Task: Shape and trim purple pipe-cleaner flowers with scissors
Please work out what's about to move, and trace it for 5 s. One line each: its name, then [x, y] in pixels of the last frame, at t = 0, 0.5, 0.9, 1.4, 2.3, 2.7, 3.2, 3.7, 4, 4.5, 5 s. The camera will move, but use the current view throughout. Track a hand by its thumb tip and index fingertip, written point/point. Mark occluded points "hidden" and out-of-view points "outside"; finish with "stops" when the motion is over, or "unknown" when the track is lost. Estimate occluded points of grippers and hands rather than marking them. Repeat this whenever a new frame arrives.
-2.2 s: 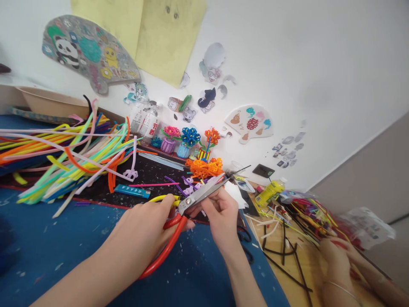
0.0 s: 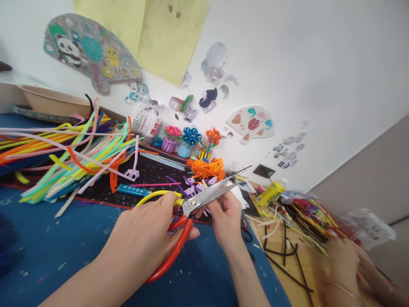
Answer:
red and yellow handled scissors: [188, 207] [160, 173] [158, 181] [156, 197] [156, 200] [155, 198] [153, 191] [157, 201] stops
purple pipe-cleaner flower: hidden [201, 222] [232, 192] [209, 198] [238, 190] [240, 190] [244, 193] stops
left hand: [188, 223]/[173, 214] [162, 182]/[144, 185] [160, 194]/[149, 180] [153, 210]/[142, 195] [155, 213]/[136, 208] [153, 210]/[136, 208] [152, 205]/[144, 195] [154, 213]/[140, 210] [152, 210]/[140, 211] stops
right hand: [207, 195]/[206, 198] [207, 192]/[202, 197] [209, 194]/[201, 200] [213, 196]/[207, 205] [218, 193]/[210, 202] [219, 192]/[212, 200] [222, 192]/[211, 200] [222, 195]/[210, 201] stops

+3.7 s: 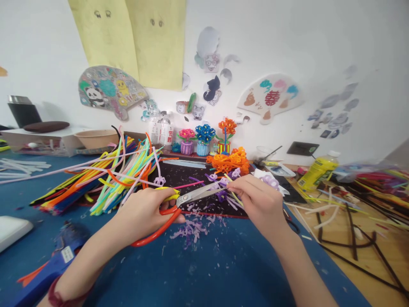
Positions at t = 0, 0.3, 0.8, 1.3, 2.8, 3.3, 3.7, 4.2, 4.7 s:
red and yellow handled scissors: [180, 201] [180, 201] [179, 202] [180, 202] [180, 203] [179, 204] [180, 204] [176, 193] [183, 203]
left hand: [180, 212]/[168, 211] [177, 210]/[167, 212] [175, 210]/[169, 213] [174, 211]/[169, 212] [174, 212]/[167, 213] [172, 212]/[167, 214] [174, 213]/[166, 217] [174, 208]/[170, 199] [178, 210]/[177, 208]

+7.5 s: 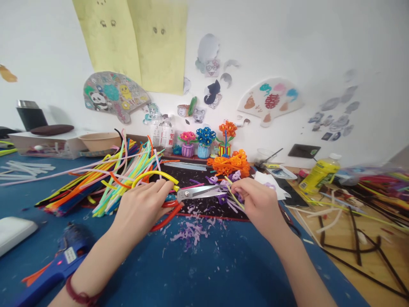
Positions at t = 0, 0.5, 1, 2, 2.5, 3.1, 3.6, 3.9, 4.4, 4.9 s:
red and yellow handled scissors: [181, 195] [179, 193] [179, 192] [198, 206] [203, 211] [201, 210] [200, 208] stops
purple pipe-cleaner flower: [268, 186] [269, 186] [250, 197] [204, 222] [209, 223] [209, 221] hidden hidden hidden [200, 230]
left hand: [175, 200]/[171, 191] [172, 198]/[167, 192] [177, 199]/[168, 191] [199, 214]/[189, 211] [204, 220]/[191, 213] [203, 225]/[191, 209] [196, 218]/[189, 211] [194, 219]/[189, 211] [196, 220]/[190, 215] [195, 219]/[190, 206]
right hand: [247, 191]/[235, 198] [243, 190]/[235, 197] [238, 187]/[233, 196] [214, 193]/[218, 197] [210, 200]/[210, 194] [209, 198]/[209, 197] [207, 200]/[206, 196] stops

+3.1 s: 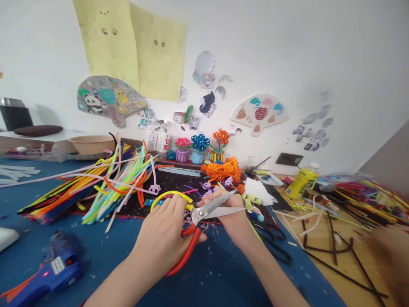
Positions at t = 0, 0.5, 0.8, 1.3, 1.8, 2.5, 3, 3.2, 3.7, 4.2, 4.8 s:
red and yellow handled scissors: [196, 216] [195, 214] [196, 214] [195, 215] [194, 213] [193, 213] [191, 210] stops
purple pipe-cleaner flower: [204, 226] hidden hidden hidden [195, 235] stops
left hand: [197, 231]/[187, 215] [191, 224]/[184, 217] [189, 225]/[184, 216] [191, 225]/[184, 221] [190, 225]/[185, 211] [191, 225]/[183, 217] [185, 220]/[180, 212] [181, 220]/[178, 217] [188, 221]/[180, 209] [188, 222]/[181, 216] [187, 220]/[182, 216]

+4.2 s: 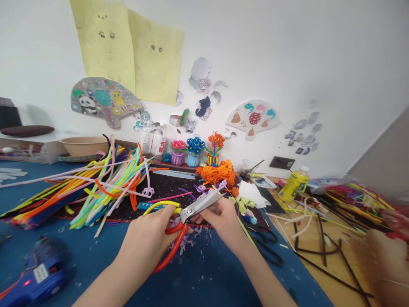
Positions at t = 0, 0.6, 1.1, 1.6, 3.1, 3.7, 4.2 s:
red and yellow handled scissors: [185, 215] [184, 212] [182, 210] [180, 208] [174, 208] [176, 208] [172, 205]
purple pipe-cleaner flower: [185, 242] [186, 241] [185, 240] [183, 240] [215, 214] [211, 214] [239, 185]
left hand: [181, 226]/[174, 220] [180, 223]/[175, 220] [177, 221]/[171, 219] [179, 217]/[169, 221] [180, 214]/[164, 227] [181, 215]/[168, 229] [177, 211]/[164, 227]
right hand: [197, 207]/[194, 210] [196, 208]/[192, 209] [196, 208]/[194, 212] [198, 206]/[202, 212] [223, 186]/[217, 206] [207, 200]/[202, 206] [236, 190]/[232, 171]

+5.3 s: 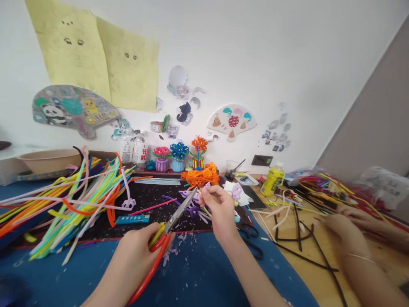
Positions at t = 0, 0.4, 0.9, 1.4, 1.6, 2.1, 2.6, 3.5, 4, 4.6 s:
red and yellow handled scissors: [169, 228] [167, 227] [152, 217] [144, 214] [140, 213] [143, 215] [144, 214] [142, 215] [150, 215] [161, 227]
purple pipe-cleaner flower: [233, 193] [236, 189] [210, 195] [201, 193] [197, 186] [198, 189] [200, 193] [200, 188] [217, 203] [231, 215]
left hand: [169, 236]/[158, 249] [168, 235]/[159, 239] [167, 220]/[162, 236] [164, 216]/[158, 242] [160, 215]/[155, 240] [163, 217]/[155, 241] [163, 218]/[156, 243] [163, 221]/[148, 251] [165, 224]/[157, 229] [171, 230]/[159, 242]
right hand: [203, 189]/[204, 194] [208, 184]/[209, 192] [179, 209]/[184, 214] [178, 212]/[176, 211] [188, 200]/[182, 203] [190, 200]/[188, 202] [188, 202]/[190, 205] [187, 204]/[185, 203] [180, 207]/[181, 211] [199, 195]/[198, 199]

